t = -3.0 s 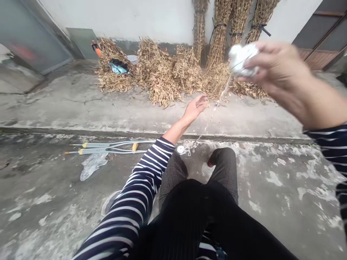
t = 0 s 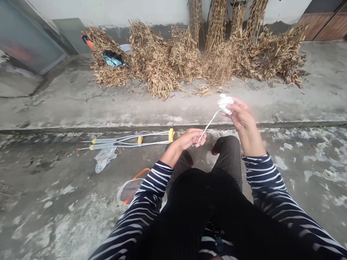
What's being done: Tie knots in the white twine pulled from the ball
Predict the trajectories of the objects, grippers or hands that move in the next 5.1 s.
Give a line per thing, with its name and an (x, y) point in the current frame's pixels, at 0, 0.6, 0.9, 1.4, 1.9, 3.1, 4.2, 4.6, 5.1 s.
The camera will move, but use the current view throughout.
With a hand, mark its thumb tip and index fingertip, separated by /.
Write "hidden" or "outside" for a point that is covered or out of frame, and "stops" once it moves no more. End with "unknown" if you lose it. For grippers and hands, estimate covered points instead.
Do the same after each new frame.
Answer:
ball of white twine: (226, 104) (220, 112) (217, 120) (216, 124) (235, 105) (229, 109) (226, 100) (215, 122) (222, 118)
left hand: (204, 134)/(204, 139) (216, 120)/(215, 109) (208, 116)/(209, 119) (206, 103)/(205, 107) (204, 132)/(203, 131) (215, 128)/(216, 125) (214, 130)/(213, 132) (209, 125)/(208, 128) (211, 132)/(208, 135)
right hand: (224, 107)/(226, 100) (219, 116)/(222, 105) (219, 124)/(218, 114) (216, 126)/(217, 119) (234, 107)/(234, 101) (229, 111)/(227, 106) (221, 107)/(228, 94) (214, 127)/(211, 120) (221, 122)/(218, 115)

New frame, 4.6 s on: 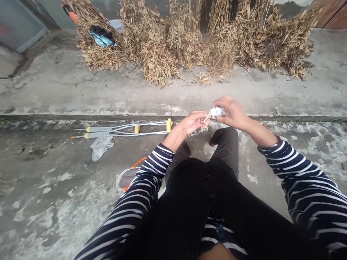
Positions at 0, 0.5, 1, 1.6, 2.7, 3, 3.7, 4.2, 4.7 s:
ball of white twine: (217, 113) (224, 108) (233, 131) (250, 117) (230, 126) (227, 128) (223, 110) (220, 106) (221, 104)
left hand: (211, 115)/(209, 118) (211, 123)/(208, 125) unknown
right hand: (215, 117)/(213, 110) (223, 113)/(220, 105) (234, 135)/(226, 130) (252, 119)/(243, 112) (235, 128)/(224, 121) (230, 130)/(221, 123) (227, 112)/(216, 107) (224, 110)/(214, 102) (223, 107)/(214, 101)

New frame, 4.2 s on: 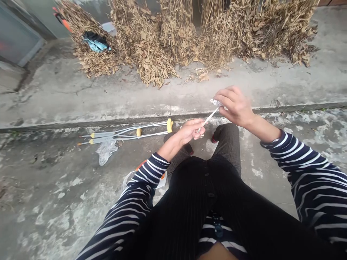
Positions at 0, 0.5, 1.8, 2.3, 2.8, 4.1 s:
ball of white twine: (216, 103) (218, 100) (215, 107) (213, 124) (212, 125) (209, 108)
left hand: (208, 123)/(206, 124) (209, 133)/(210, 139) (214, 138)/(211, 143) (197, 97)/(205, 94) (198, 104)/(197, 108) (206, 113)/(207, 119)
right hand: (221, 106)/(210, 99) (220, 103)/(210, 97) (216, 111)/(208, 105) (213, 128)/(210, 113) (213, 133)/(210, 118) (208, 110)/(209, 101)

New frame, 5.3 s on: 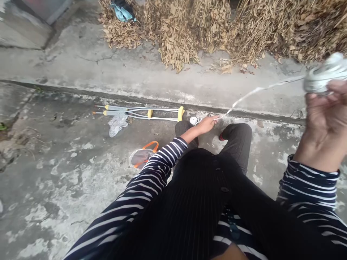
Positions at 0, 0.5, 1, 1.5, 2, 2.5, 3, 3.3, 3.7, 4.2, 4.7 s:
ball of white twine: (325, 76) (300, 97) (285, 105) (247, 103) (242, 104) (244, 112) (245, 111) (240, 110) (315, 72) (328, 63) outside
left hand: (212, 122)/(220, 120) (213, 142)/(217, 145) unknown
right hand: (315, 89)/(321, 76) (300, 106)/(307, 91) (284, 111)/(294, 98) (247, 107)/(253, 93) (240, 109)/(245, 96) (243, 117)/(246, 105) (241, 119)/(248, 104) (237, 118)/(242, 105) (307, 77)/(320, 66) unknown

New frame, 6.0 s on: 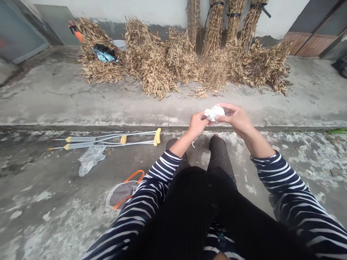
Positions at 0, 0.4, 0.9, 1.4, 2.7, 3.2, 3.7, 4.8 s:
ball of white twine: (214, 113) (210, 118) (218, 109) (226, 110) (218, 128) (217, 129) (215, 130) (214, 116)
left hand: (213, 119)/(214, 117) (209, 120)/(211, 120) (210, 118)/(210, 122) (207, 121)/(207, 128) (212, 122)/(211, 127) (205, 121)/(208, 124) (202, 122)/(205, 124) (216, 130)/(215, 132)
right hand: (213, 120)/(214, 108) (208, 126)/(211, 114) (216, 116)/(219, 104) (227, 114)/(223, 106) (222, 134)/(216, 119) (220, 135)/(214, 119) (218, 136)/(212, 120) (213, 123)/(215, 111)

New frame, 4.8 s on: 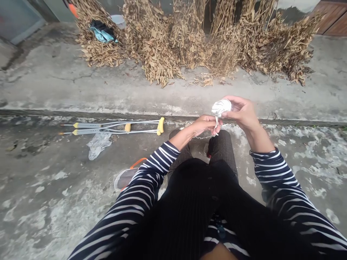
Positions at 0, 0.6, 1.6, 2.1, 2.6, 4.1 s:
ball of white twine: (221, 108) (228, 99) (219, 103) (221, 96) (220, 97) (229, 93)
left hand: (223, 124)/(221, 126) (214, 120)/(211, 124) (216, 108)/(215, 111) (215, 118)/(213, 121) (209, 124)/(206, 129) (199, 113)/(198, 116)
right hand: (220, 117)/(223, 102) (224, 107)/(231, 93) (218, 107)/(222, 100) (217, 101)/(226, 92) (215, 108)/(223, 92) (222, 101)/(233, 89)

